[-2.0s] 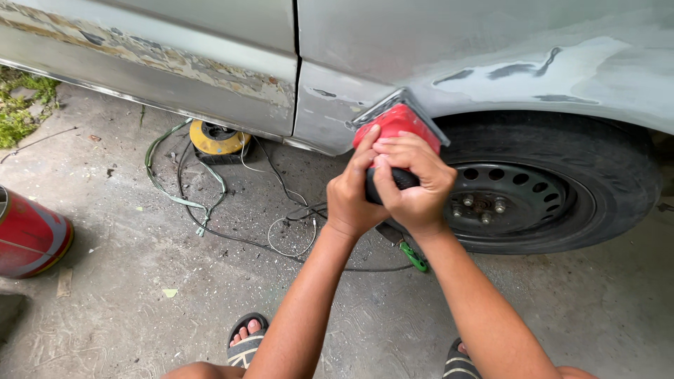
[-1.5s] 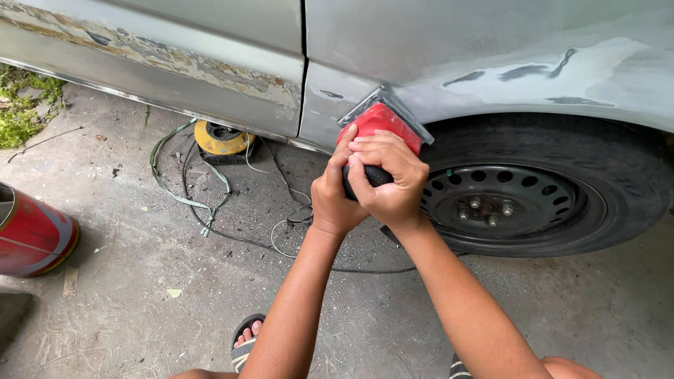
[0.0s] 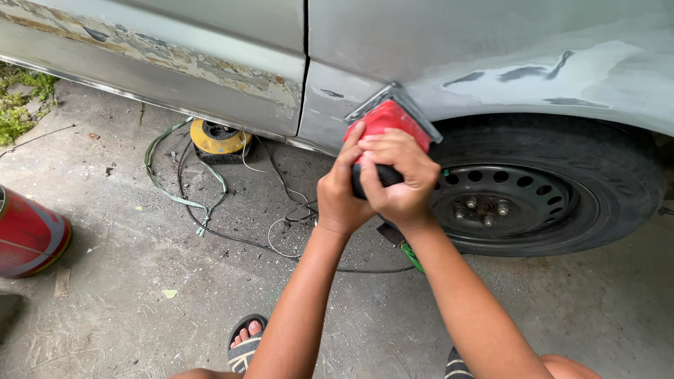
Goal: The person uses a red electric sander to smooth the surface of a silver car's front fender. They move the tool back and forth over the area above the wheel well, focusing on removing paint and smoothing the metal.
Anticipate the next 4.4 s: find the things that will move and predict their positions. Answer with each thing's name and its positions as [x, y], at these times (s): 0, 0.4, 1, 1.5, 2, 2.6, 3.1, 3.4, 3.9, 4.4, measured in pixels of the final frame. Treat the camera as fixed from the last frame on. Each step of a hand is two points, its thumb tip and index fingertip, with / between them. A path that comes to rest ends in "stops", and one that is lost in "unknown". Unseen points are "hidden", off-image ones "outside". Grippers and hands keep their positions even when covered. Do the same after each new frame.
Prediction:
red electric sander: [390, 135] [423, 132] [384, 141] [486, 134] [588, 134] [500, 127] [597, 150] [512, 131] [506, 127] [544, 139]
left hand: [383, 176]/[365, 155] [428, 182]/[405, 150] [371, 176]/[361, 156] [485, 186]/[481, 146] [579, 181]/[619, 135] [485, 191]/[484, 145] [563, 191]/[615, 162] [502, 185]/[507, 151] [496, 186]/[498, 143] [525, 179]/[550, 158]
right hand: [363, 153]/[363, 161] [408, 152]/[408, 159] [356, 166]/[360, 171] [500, 165]/[497, 168] [673, 176]/[657, 172] [501, 158]/[501, 163] [650, 195]/[631, 197] [536, 168]/[528, 174] [540, 162]/[524, 162] [581, 189]/[570, 189]

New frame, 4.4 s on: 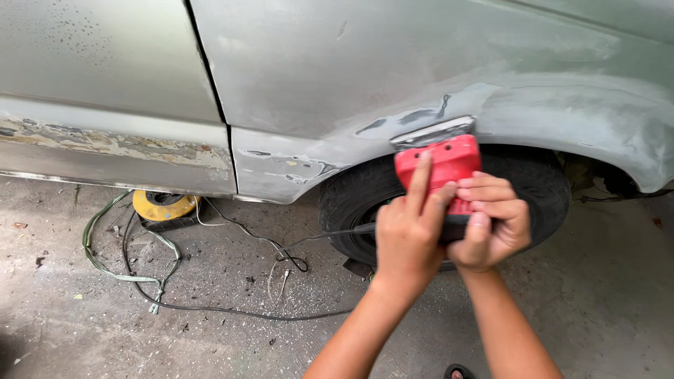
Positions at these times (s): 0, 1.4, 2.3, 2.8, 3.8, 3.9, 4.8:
red electric sander: [440, 172] [507, 176] [472, 173] [453, 173] [414, 175] [409, 175] [370, 180]
left hand: [436, 207]/[449, 187] [508, 191]/[522, 191] [470, 203]/[483, 186] [450, 211]/[462, 184] [413, 219]/[418, 187] [410, 220]/[413, 186] [381, 222]/[367, 196]
right hand: [475, 212]/[471, 212] [568, 213]/[564, 216] [524, 211]/[521, 212] [499, 210]/[497, 210] [443, 211]/[438, 213] [438, 210]/[434, 211] [383, 212]/[383, 213]

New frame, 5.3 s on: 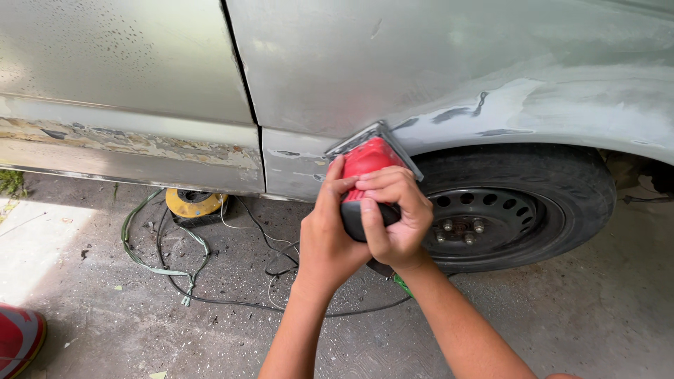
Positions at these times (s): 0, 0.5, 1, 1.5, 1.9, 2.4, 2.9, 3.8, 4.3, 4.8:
red electric sander: [373, 174] [428, 171] [388, 175] [369, 183] [398, 178] [391, 178] [411, 181] [390, 181] [410, 181] [446, 177]
left hand: [384, 223]/[356, 183] [454, 233]/[410, 190] [426, 231]/[360, 175] [401, 233]/[350, 192] [426, 231]/[382, 189] [420, 233]/[376, 191] [436, 236]/[392, 192] [417, 237]/[368, 194] [434, 238]/[386, 196] [466, 232]/[429, 186]
right hand: [365, 194]/[367, 200] [419, 181]/[428, 198] [384, 172]/[392, 200] [342, 188]/[348, 206] [384, 183]/[384, 203] [375, 185]/[379, 205] [398, 188]/[401, 206] [364, 188]/[372, 206] [389, 185]/[391, 203] [446, 178]/[445, 203]

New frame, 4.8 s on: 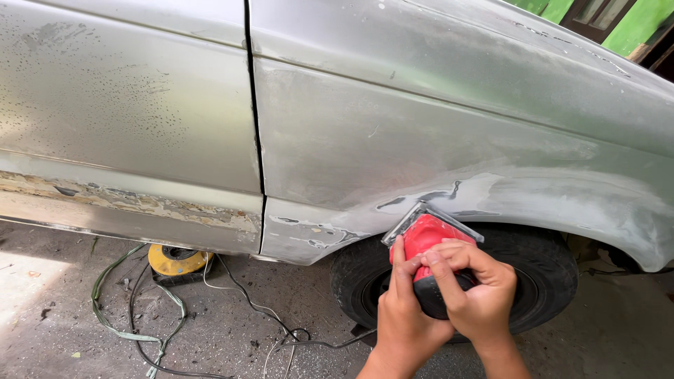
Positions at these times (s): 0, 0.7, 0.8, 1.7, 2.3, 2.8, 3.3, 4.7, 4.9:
red electric sander: [434, 251] [387, 248] [399, 248] [408, 250] [387, 248] [441, 235] [393, 234] stops
left hand: [454, 302]/[419, 258] [406, 299]/[362, 263] [416, 300]/[373, 259] [426, 306]/[384, 260] [408, 298]/[364, 260] [448, 294]/[445, 240] [400, 287]/[396, 241] [388, 265]/[395, 249] [397, 272]/[399, 244]
right hand: [435, 253]/[435, 275] [363, 254]/[369, 270] [378, 253]/[380, 270] [394, 255]/[401, 273] [363, 251]/[368, 267] [487, 237]/[478, 255] [396, 264]/[396, 247] [402, 285]/[405, 263] [405, 273]/[407, 257]

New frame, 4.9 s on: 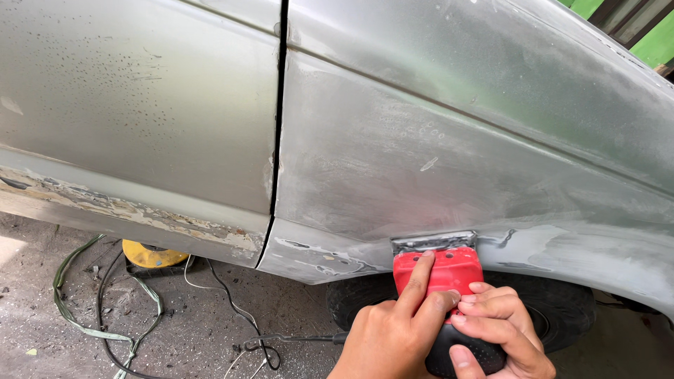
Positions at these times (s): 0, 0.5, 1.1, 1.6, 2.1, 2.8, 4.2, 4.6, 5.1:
red electric sander: [443, 286] [446, 289] [447, 285] [447, 286] [447, 288] [448, 286] [557, 301] [570, 303] [570, 302]
left hand: [439, 333]/[445, 300] [432, 313]/[443, 301] [435, 315]/[449, 299] [436, 322]/[449, 299] [435, 323]/[446, 303] [443, 332]/[447, 302] [534, 358]/[530, 288] [513, 346]/[558, 285] [506, 345]/[545, 285]
right hand: [455, 343]/[457, 322] [452, 346]/[458, 321] [461, 343]/[463, 322] [458, 337]/[462, 322] [455, 336]/[458, 321] [459, 330]/[462, 318] [569, 372]/[565, 307] [584, 369]/[601, 328] [600, 378]/[605, 331]

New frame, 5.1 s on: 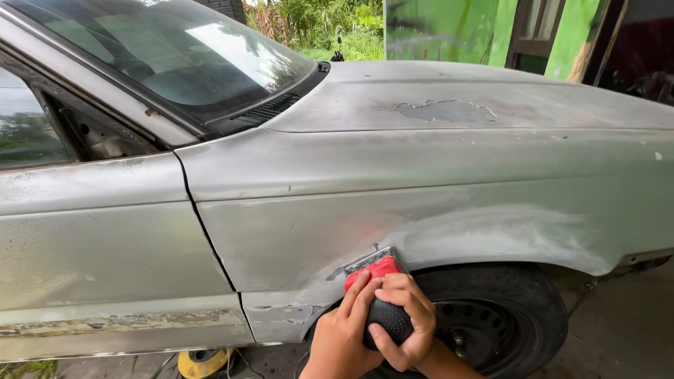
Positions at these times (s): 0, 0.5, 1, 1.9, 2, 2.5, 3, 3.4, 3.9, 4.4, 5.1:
red electric sander: [379, 286] [366, 285] [369, 281] [385, 272] [384, 271] [382, 268] [381, 269] [380, 268] [369, 282] [343, 291] [407, 262]
left hand: [377, 333]/[378, 282] [376, 333]/[370, 278] [370, 317]/[374, 272] [380, 298]/[394, 263] [392, 297]/[395, 264] [382, 289]/[396, 259] [382, 288]/[393, 259] [386, 298]/[393, 257] [371, 307]/[378, 274] [361, 333]/[357, 292] [417, 278]/[429, 248]
right hand: [376, 325]/[377, 296] [359, 317]/[362, 288] [362, 309]/[365, 283] [399, 310]/[401, 274] [401, 312]/[403, 278] [396, 306]/[398, 274] [396, 305]/[398, 272] [388, 298]/[393, 269] [378, 320]/[383, 285] [340, 331]/[345, 302] [430, 291]/[436, 260]

